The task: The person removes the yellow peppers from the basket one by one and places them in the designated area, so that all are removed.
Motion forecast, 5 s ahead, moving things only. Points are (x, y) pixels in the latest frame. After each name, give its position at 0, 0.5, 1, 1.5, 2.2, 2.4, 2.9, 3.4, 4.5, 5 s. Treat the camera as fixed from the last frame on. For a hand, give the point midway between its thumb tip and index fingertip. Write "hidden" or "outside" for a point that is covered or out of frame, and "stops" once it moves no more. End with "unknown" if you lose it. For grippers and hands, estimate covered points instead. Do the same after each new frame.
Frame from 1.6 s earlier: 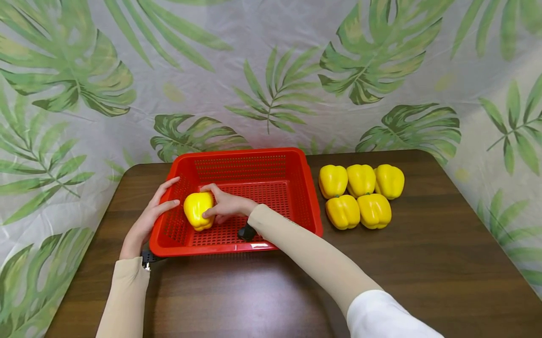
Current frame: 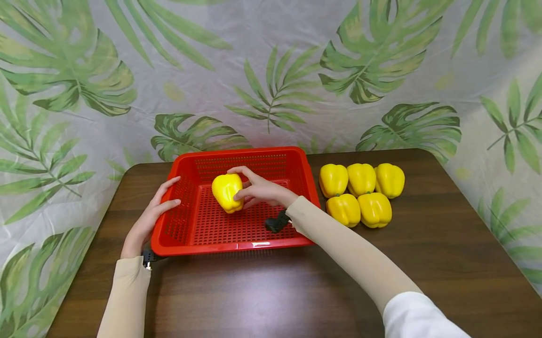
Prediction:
yellow bell pepper: (228, 192) (240, 188) (253, 183) (269, 179) (287, 175) (292, 174) (311, 169) (329, 172) (368, 182) (386, 185)
right hand: (235, 185) (248, 179) (261, 174) (278, 171) (297, 167) (303, 165) (321, 161) (339, 164) (378, 172) (397, 177)

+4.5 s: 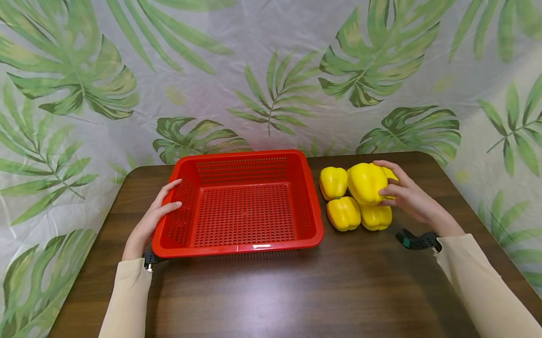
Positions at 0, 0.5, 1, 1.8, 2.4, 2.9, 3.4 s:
yellow bell pepper: (368, 184) (385, 188) (399, 192) (409, 204) (407, 212) stops
right hand: (378, 175) (396, 180) (412, 185) (421, 196) (415, 203) (416, 206) (425, 199)

